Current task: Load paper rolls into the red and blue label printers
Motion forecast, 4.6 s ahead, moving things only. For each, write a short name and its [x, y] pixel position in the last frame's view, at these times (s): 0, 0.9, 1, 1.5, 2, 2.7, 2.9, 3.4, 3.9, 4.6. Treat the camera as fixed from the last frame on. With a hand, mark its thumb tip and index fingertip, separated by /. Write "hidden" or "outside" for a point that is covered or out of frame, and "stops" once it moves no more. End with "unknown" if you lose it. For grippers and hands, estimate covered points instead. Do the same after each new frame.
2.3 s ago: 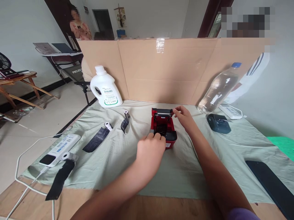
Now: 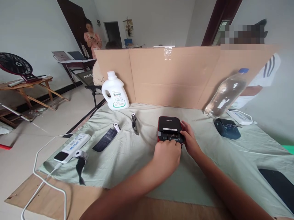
red and black label printer: [170, 131] [170, 135] [170, 134] [147, 112] [117, 106] [120, 112] stops
small dark blue label printer: [227, 128] [227, 128] [227, 128] [227, 128] [227, 128] [227, 128] [225, 127] [227, 127] [167, 131] [168, 139]
left hand: [176, 150]/[177, 150] [160, 131]/[161, 122] [161, 129]/[161, 124] [137, 111]/[140, 105] unknown
right hand: [180, 131]/[181, 121] [182, 131]/[178, 123] [183, 138]/[179, 128] [150, 124]/[155, 105] [117, 113]/[121, 104] [156, 123]/[157, 118] [211, 126]/[219, 122] [220, 129]/[243, 126] [164, 135]/[173, 128] [163, 149]/[176, 132]

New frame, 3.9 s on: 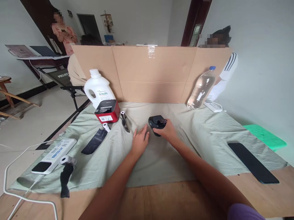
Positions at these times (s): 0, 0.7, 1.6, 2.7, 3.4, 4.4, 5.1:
small dark blue label printer: [157, 124] [159, 131] [158, 130] [158, 131] hidden [159, 127] [159, 127]
paper roll with black strip: [68, 161] [68, 161] [68, 161] [68, 161] [68, 161] [153, 128] [158, 124]
paper roll with black strip: hidden hidden hidden [155, 116] [110, 134] stops
left hand: [149, 133]/[149, 124] [148, 137]/[152, 127] [155, 136]/[152, 127] [156, 135]/[153, 130] unknown
right hand: [155, 128]/[162, 120] [155, 141]/[165, 124] [166, 134]/[163, 123] [154, 117]/[155, 115] [88, 139]/[92, 134] [154, 127]/[154, 125] [161, 124]/[159, 122]

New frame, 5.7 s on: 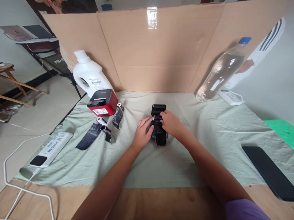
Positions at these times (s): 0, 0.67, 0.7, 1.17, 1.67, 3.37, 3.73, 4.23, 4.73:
red and black label printer: [103, 103] [103, 103] [103, 103] [103, 103] [103, 103] [103, 103] [103, 103] [103, 103] [127, 93]
small dark blue label printer: [159, 126] [159, 125] [159, 125] [159, 126] [159, 128] [212, 110] stops
paper roll with black strip: [158, 119] [159, 120] [159, 120] [159, 126] hidden hidden hidden hidden hidden
left hand: [153, 125]/[154, 118] [155, 127]/[156, 119] [156, 128]/[157, 121] [156, 138]/[160, 135] [159, 144]/[161, 142] [207, 110]/[197, 107] [89, 98]/[90, 98] [90, 102]/[95, 101] [108, 99]/[110, 88]
right hand: [163, 120]/[160, 119] [161, 120]/[160, 116] [161, 119]/[160, 113] [164, 120]/[160, 117] [161, 122]/[159, 116] [223, 100]/[221, 102] [161, 108]/[159, 102] [104, 111]/[110, 100] [126, 110]/[138, 86]

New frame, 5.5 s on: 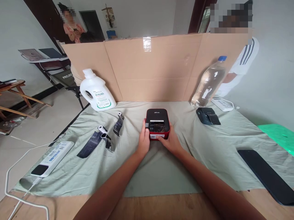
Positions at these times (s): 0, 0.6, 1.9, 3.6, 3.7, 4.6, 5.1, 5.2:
paper roll with black strip: hidden hidden [108, 124] [85, 154] stops
paper roll with black strip: [106, 137] [106, 137] [106, 137] [108, 128] [119, 121] [156, 121] [156, 123] [156, 123]
left hand: [146, 128]/[144, 118] [148, 128]/[148, 127] [149, 129]/[150, 124] [149, 129]/[149, 124] unknown
right hand: [157, 136]/[165, 119] [169, 128]/[167, 117] [113, 129]/[109, 122] [108, 130]/[108, 127] [118, 124]/[120, 120] [161, 119]/[156, 118] [167, 100]/[165, 100] [167, 103]/[165, 105]

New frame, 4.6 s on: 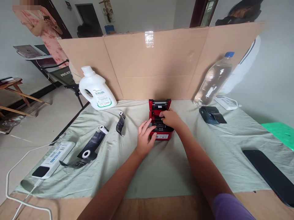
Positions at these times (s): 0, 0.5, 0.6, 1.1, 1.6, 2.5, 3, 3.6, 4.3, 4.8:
red and black label printer: [160, 121] [161, 122] [161, 123] [162, 123] [162, 123] [161, 124] [161, 124] [161, 124] [101, 95] [105, 111]
left hand: [154, 132]/[156, 128] [156, 135]/[159, 129] [156, 135]/[160, 130] [157, 135]/[156, 125] [157, 134]/[155, 121] [156, 134]/[153, 122] [151, 130]/[150, 121] [151, 128]/[148, 118] [87, 95]/[91, 91] [95, 110]/[97, 110]
right hand: [164, 119]/[159, 117] [171, 99]/[169, 99] [171, 103]/[168, 104] [170, 119]/[168, 109] [171, 118]/[168, 110] [171, 119]/[169, 112] [171, 120]/[169, 112] [173, 119]/[170, 114] [103, 107]/[102, 89] [105, 118]/[110, 110]

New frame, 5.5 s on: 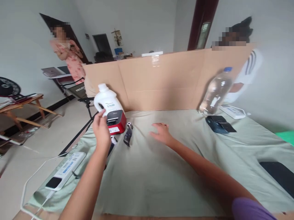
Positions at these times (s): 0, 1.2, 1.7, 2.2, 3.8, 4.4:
small dark blue label printer: [218, 124] hidden [194, 125] [166, 132] stops
left hand: [107, 117]/[107, 111] [236, 215]/[241, 201] [234, 216]/[238, 202] [231, 215]/[242, 193] [160, 130]/[159, 133] [158, 130]/[160, 127]

